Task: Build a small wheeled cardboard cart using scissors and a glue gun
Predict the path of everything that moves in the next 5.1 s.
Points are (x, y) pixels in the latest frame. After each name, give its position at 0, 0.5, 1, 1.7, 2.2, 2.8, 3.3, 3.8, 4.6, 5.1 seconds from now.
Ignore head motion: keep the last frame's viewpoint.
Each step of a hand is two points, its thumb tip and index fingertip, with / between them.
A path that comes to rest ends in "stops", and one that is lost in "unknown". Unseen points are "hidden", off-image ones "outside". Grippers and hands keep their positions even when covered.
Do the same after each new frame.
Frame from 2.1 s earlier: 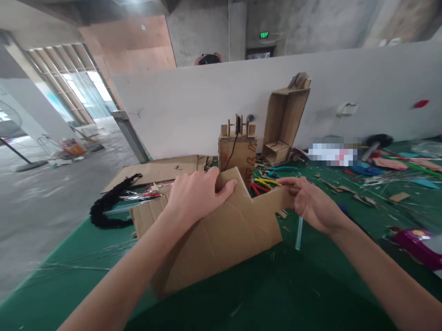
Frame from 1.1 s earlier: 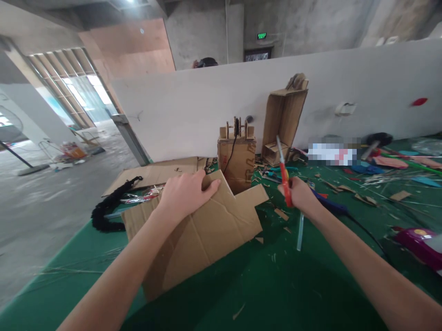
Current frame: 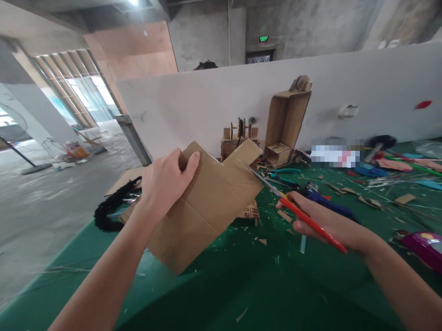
large cardboard sheet: (197, 207) (192, 218) (189, 220) (174, 197) (190, 204) (188, 203) (188, 204) (189, 203) (194, 207) (194, 206)
red and yellow scissors: (289, 202) (273, 212) (269, 214) (277, 208) (269, 214) stops
left hand: (195, 156)/(182, 169) (199, 164)/(183, 175) (196, 163)/(182, 174) (165, 147)/(156, 163) (185, 153)/(176, 168) (185, 153)/(175, 167) (183, 153)/(175, 169) (183, 152)/(175, 168) (191, 155)/(181, 170) (190, 154)/(180, 170)
right hand: (287, 226)/(282, 212) (267, 223)/(280, 226) (261, 222)/(274, 228) (275, 224)/(279, 219) (266, 230)/(276, 225) (267, 232)/(278, 226) (266, 234)/(270, 221) (263, 231)/(277, 226) (263, 231)/(273, 226) (262, 230)/(271, 224)

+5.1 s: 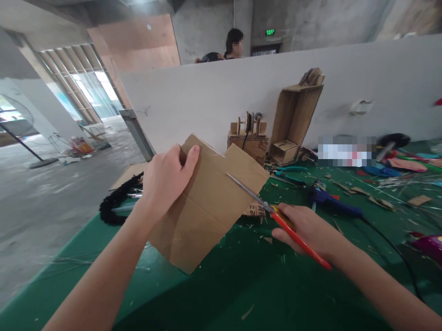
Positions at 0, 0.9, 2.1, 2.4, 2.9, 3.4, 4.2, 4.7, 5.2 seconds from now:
large cardboard sheet: (200, 202) (204, 204) (158, 213) (167, 218) (168, 222) (172, 223) (182, 226) stops
red and yellow scissors: (276, 215) (279, 216) (296, 221) (295, 229) (294, 235) (289, 236) (286, 239) (287, 241) (288, 243)
left hand: (196, 149)/(185, 165) (197, 147)/(182, 166) (170, 150)/(159, 169) (206, 165)/(193, 176) (220, 172)/(201, 183) (225, 173)/(203, 185) (231, 180)/(207, 190) stops
right hand: (269, 228)/(278, 222) (267, 225)/(283, 229) (301, 247)/(285, 212) (301, 258)/(282, 211) (301, 264)/(282, 219) (297, 268)/(281, 223) (296, 272)/(281, 229) (289, 272)/(298, 249) (289, 270)/(298, 254)

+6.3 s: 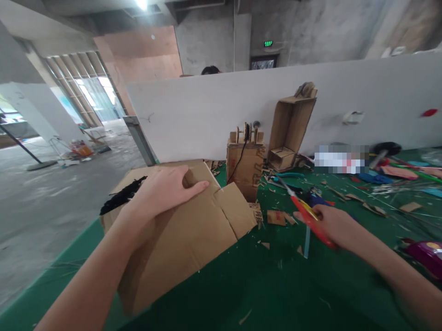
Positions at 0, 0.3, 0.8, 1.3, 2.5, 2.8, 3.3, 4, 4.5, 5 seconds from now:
large cardboard sheet: (183, 234) (189, 244) (200, 254) (160, 223) (178, 189) stops
red and yellow scissors: (301, 207) (282, 207) (285, 201) (285, 201) (282, 205) (283, 207) (282, 187) (268, 194) stops
small cardboard rectangle: hidden hidden (265, 237) (294, 233) (243, 223) (253, 257) (252, 261) (257, 266) stops
left hand: (208, 183)/(185, 187) (218, 190)/(196, 192) (233, 200)/(208, 200) (183, 171)/(165, 173) (234, 234)/(233, 224) (237, 256)/(246, 239) (249, 280)/(252, 249) (249, 282)/(256, 249) (243, 262)/(243, 244) (196, 214)/(202, 206)
right hand: (294, 212)/(307, 220) (283, 196)/(286, 194) (249, 222)/(246, 219) (290, 225)/(281, 208) (288, 215)/(289, 210) (292, 212)/(290, 203) (294, 190)/(285, 185) (276, 204)/(265, 200) (274, 208)/(276, 201) (274, 208)/(275, 201)

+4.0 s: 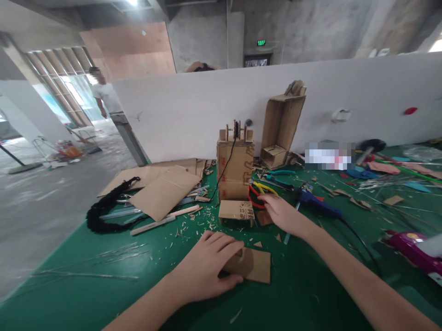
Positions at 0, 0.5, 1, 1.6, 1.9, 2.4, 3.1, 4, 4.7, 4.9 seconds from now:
small cardboard rectangle: (249, 264) (248, 264) (246, 263) (246, 263) (246, 263) (246, 263) (246, 263) (250, 264) (242, 247) (242, 247)
thin wooden stick: hidden hidden hidden hidden hidden hidden hidden (268, 224) (254, 222) hidden
left hand: (240, 282)/(247, 247) (233, 261)/(234, 243) (187, 214)/(194, 206) (198, 201)/(194, 201) (196, 193)/(194, 193) (200, 204)/(200, 206) (160, 171)/(163, 154) (240, 278)/(235, 251) (239, 267)/(233, 239) (240, 267)/(232, 237)
right hand: (267, 202)/(258, 199) (266, 206)/(268, 198) (265, 206)/(266, 199) (265, 206)/(267, 198) (265, 206)/(267, 198) (265, 206)/(267, 199) (268, 197)/(265, 186) (268, 200)/(270, 232) (251, 207)/(258, 231) (249, 202)/(256, 231)

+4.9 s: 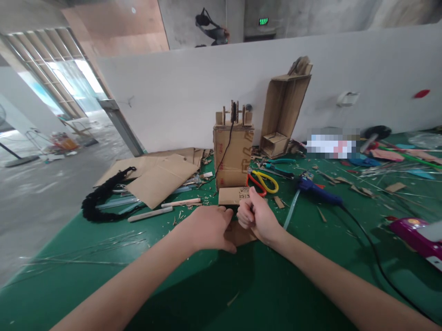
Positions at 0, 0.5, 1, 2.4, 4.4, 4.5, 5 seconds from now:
small cardboard rectangle: (240, 234) (238, 235) (238, 235) (237, 235) (234, 193) (231, 186) (230, 175)
left hand: (236, 253)/(229, 225) (236, 254)/(228, 227) (236, 254)/(230, 227) (232, 249)/(228, 231) (218, 200)/(227, 188) (217, 191)/(222, 184) (221, 184)/(223, 178)
right hand: (247, 189)/(254, 218) (239, 198)/(249, 223) (235, 203)/(246, 223) (241, 200)/(244, 222) (254, 194)/(251, 193) (261, 190)/(255, 188) (249, 179)/(252, 175)

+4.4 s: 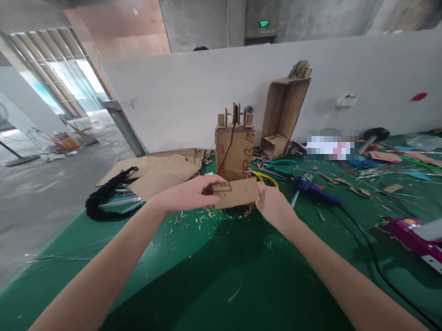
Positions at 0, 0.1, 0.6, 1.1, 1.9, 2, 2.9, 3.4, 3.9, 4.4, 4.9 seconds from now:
red and yellow scissors: (262, 178) (262, 178) (258, 180) (282, 164) (252, 193) (251, 192) (251, 197) (252, 197) (257, 198) (260, 197) (288, 175)
small cardboard rectangle: (235, 193) (232, 185) (231, 175) (215, 152) (218, 145) (222, 149) (223, 152) (228, 159) (230, 161) (222, 168) (229, 181)
left hand: (220, 199)/(229, 188) (219, 191)/(224, 184) (223, 184)/(225, 178) (211, 163)/(206, 164) (215, 161)/(210, 164) (217, 163)/(212, 167) (219, 166)/(215, 174) (225, 174)/(220, 185) (227, 173)/(221, 185) (227, 172)/(219, 181) (231, 189)/(233, 169)
right hand: (255, 194)/(251, 193) (261, 190)/(256, 188) (250, 179)/(252, 176) (292, 153)/(275, 174) (251, 219)/(250, 196) (250, 217)/(251, 196) (251, 208)/(257, 211) (250, 212)/(257, 210) (253, 208)/(263, 213) (255, 207)/(268, 214) (275, 179)/(283, 189)

